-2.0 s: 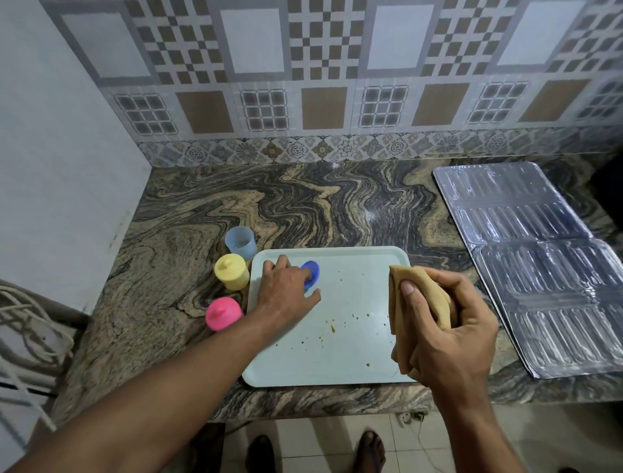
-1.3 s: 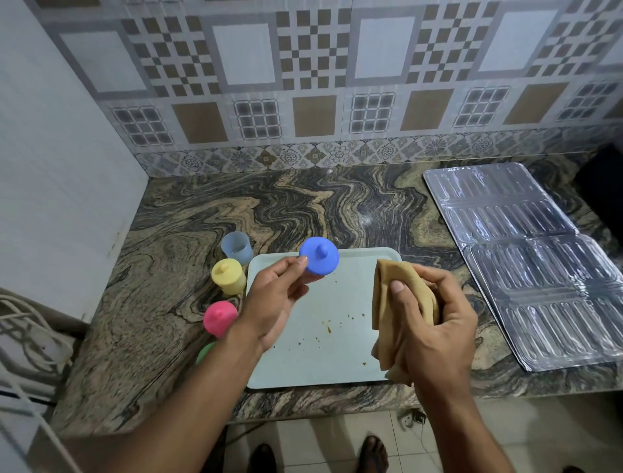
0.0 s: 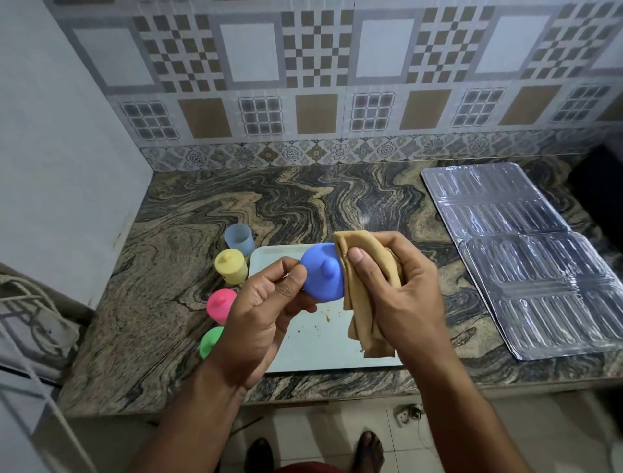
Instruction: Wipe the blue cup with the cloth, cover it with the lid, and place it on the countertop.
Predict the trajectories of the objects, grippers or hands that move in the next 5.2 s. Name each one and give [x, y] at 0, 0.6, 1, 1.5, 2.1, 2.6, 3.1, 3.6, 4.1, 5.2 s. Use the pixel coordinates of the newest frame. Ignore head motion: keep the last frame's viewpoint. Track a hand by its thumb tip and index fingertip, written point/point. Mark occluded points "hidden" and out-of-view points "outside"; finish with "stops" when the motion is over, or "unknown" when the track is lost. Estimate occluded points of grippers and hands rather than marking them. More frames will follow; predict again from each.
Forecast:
blue cup lid: [325, 272] [332, 265] [314, 259] [328, 271] [325, 254] [347, 302] [325, 270] [343, 295] [336, 277] [340, 254]
tan cloth: [368, 285] [377, 275] [376, 296] [372, 278] [364, 282] [372, 258] [370, 287] [379, 273] [393, 289] [384, 284]
left hand: [302, 270]/[315, 276] [346, 280]/[334, 258] [323, 271]/[317, 254] [333, 273]/[338, 253] [329, 258]/[337, 247] [338, 297]/[349, 296] [324, 271]/[338, 260] [339, 296]/[349, 289] [328, 273]/[342, 259] [332, 271]/[310, 239]
right hand: [356, 251]/[356, 246] [371, 252]/[374, 244] [356, 278]/[355, 280] [358, 250]/[359, 243] [356, 259]/[361, 253] [358, 242]/[357, 227] [353, 266]/[356, 264] [363, 253]/[363, 247] [382, 254]/[377, 251] [369, 248]/[375, 247]

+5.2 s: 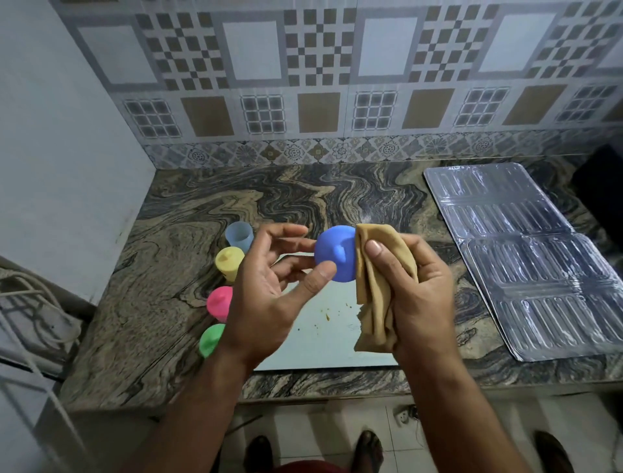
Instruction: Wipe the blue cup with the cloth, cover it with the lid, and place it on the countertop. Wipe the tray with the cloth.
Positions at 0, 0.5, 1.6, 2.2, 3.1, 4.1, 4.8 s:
blue cup lid: [338, 253] [319, 254] [242, 231] stops
tan cloth: [382, 283] [363, 291] [353, 297] [354, 302] [270, 336] [306, 261] [323, 246]
left hand: [329, 269]/[308, 237] [308, 257]/[299, 253] [237, 230]/[232, 226] [243, 219]/[230, 219] [300, 371]/[293, 368] [302, 368]/[302, 356] [341, 366]/[334, 359]
right hand: [367, 246]/[373, 245] [352, 260]/[360, 265] [337, 272]/[349, 271] [352, 287]/[345, 281] [271, 339]/[266, 331] [301, 261]/[304, 251] [327, 252]/[320, 245]

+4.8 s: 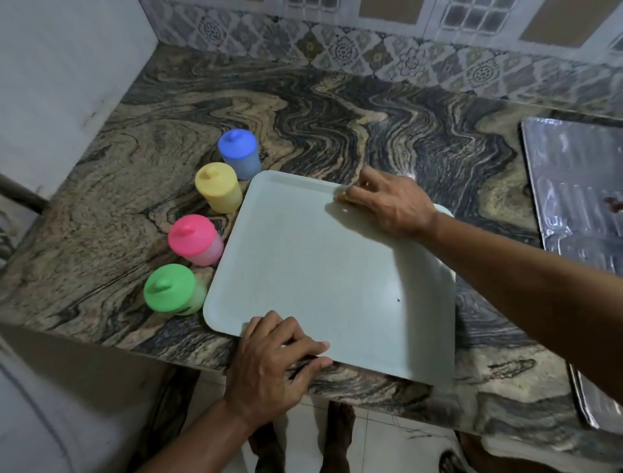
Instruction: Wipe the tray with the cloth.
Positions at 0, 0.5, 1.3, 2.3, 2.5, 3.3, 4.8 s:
tan cloth: [349, 193] [377, 309] [387, 199] [423, 211] [328, 201] [427, 242] [224, 270]
left hand: [330, 361]/[324, 348] [331, 365]/[326, 341] [333, 362]/[339, 342] [328, 362]/[339, 342] [326, 360]/[326, 344] [290, 346]/[290, 337] [240, 342]/[235, 339]
right hand: [352, 202]/[346, 190] [375, 306]/[379, 290] [387, 202]/[394, 195] [433, 208]/[440, 215] [332, 196]/[344, 201] [441, 242]/[450, 246] [235, 267]/[249, 267]

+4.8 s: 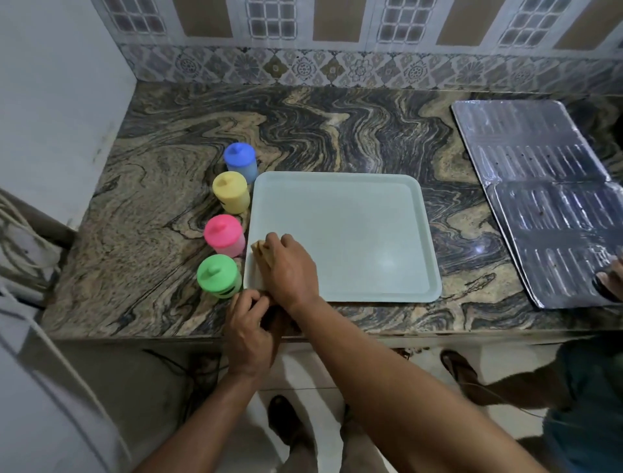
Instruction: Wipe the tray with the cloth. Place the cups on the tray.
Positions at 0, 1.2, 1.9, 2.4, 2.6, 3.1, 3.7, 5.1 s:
blue cup lid: [239, 154] [239, 154] [239, 154] [239, 154] [239, 154] [239, 154] [239, 154] [314, 177]
translucent blue cup: [244, 170] [244, 170] [244, 170] [244, 170] [244, 170] [244, 170] [244, 170] [313, 192]
tan cloth: [259, 250] [473, 260] [482, 262] stops
yellow lidded cup: [232, 191] [232, 191] [232, 191] [232, 191] [232, 191] [232, 191] [232, 191] [274, 185]
pink lidded cup: [225, 235] [225, 235] [225, 234] [293, 202] [362, 192] [403, 192] stops
green lidded cup: [219, 276] [219, 276] [220, 276] [254, 227] [320, 201] [365, 185] [364, 173] [364, 173]
left hand: [276, 311]/[272, 309] [292, 309]/[290, 302] [243, 287]/[208, 259] [274, 242]/[242, 210] [335, 218]/[311, 184] [372, 199]/[356, 168] [292, 184]/[275, 156] [286, 206]/[268, 161]
right hand: [262, 250]/[272, 249] [454, 255]/[473, 249] [227, 246]/[220, 216] [294, 221]/[296, 183] [358, 209]/[367, 177] [400, 208]/[411, 177] [350, 158]/[364, 131] [311, 198]/[321, 156]

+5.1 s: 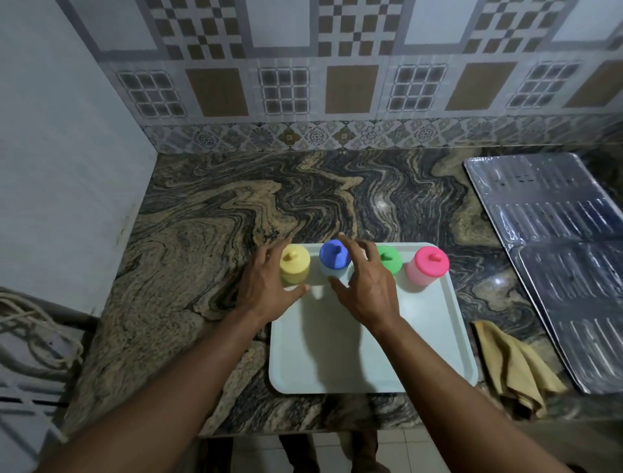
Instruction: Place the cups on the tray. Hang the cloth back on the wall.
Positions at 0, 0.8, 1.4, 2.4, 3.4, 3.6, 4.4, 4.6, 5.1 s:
blue cup lid: [334, 254] [335, 254] [323, 169] [320, 156] stops
translucent blue cup: [334, 268] [335, 269] [324, 184] [322, 171] stops
tan cloth: [516, 366] [516, 366] [516, 366] [516, 366] [525, 354] [530, 347] [418, 298] [377, 295] [270, 280]
pale green tray: [368, 317] [371, 317] [358, 220] [369, 205] stops
yellow lidded cup: [294, 263] [293, 264] [287, 179] [285, 168] stops
pink lidded cup: [427, 265] [427, 265] [406, 181] [394, 168] stops
green lidded cup: [388, 260] [388, 260] [369, 177] [358, 167] stops
left hand: [308, 287]/[288, 241] [277, 344]/[271, 334] [271, 243]/[266, 237] [284, 210]/[277, 205] [480, 330]/[485, 325] [482, 317]/[495, 312] [392, 261]/[386, 251] [352, 247]/[344, 245] [232, 249]/[221, 238]
right hand: [333, 279]/[342, 237] [457, 334]/[460, 322] [435, 234]/[434, 229] [433, 209]/[434, 209] [514, 364]/[520, 353] [494, 358]/[511, 330] [399, 291]/[424, 297] [382, 278]/[396, 250] [295, 226]/[300, 243]

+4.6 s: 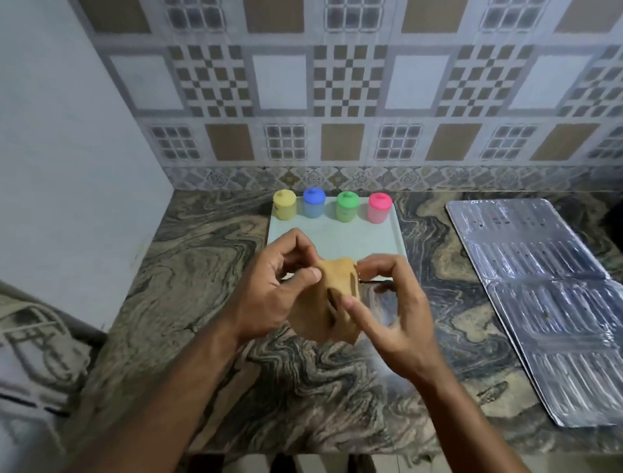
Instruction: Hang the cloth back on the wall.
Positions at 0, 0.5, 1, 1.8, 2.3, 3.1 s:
tan cloth: [326, 300] [245, 287] [187, 338] outside outside outside
left hand: [320, 269]/[315, 267] [225, 265]/[218, 257] [140, 286]/[141, 232] outside outside outside
right hand: [346, 296]/[360, 274] [277, 252]/[281, 265] [173, 259]/[176, 265] outside outside outside

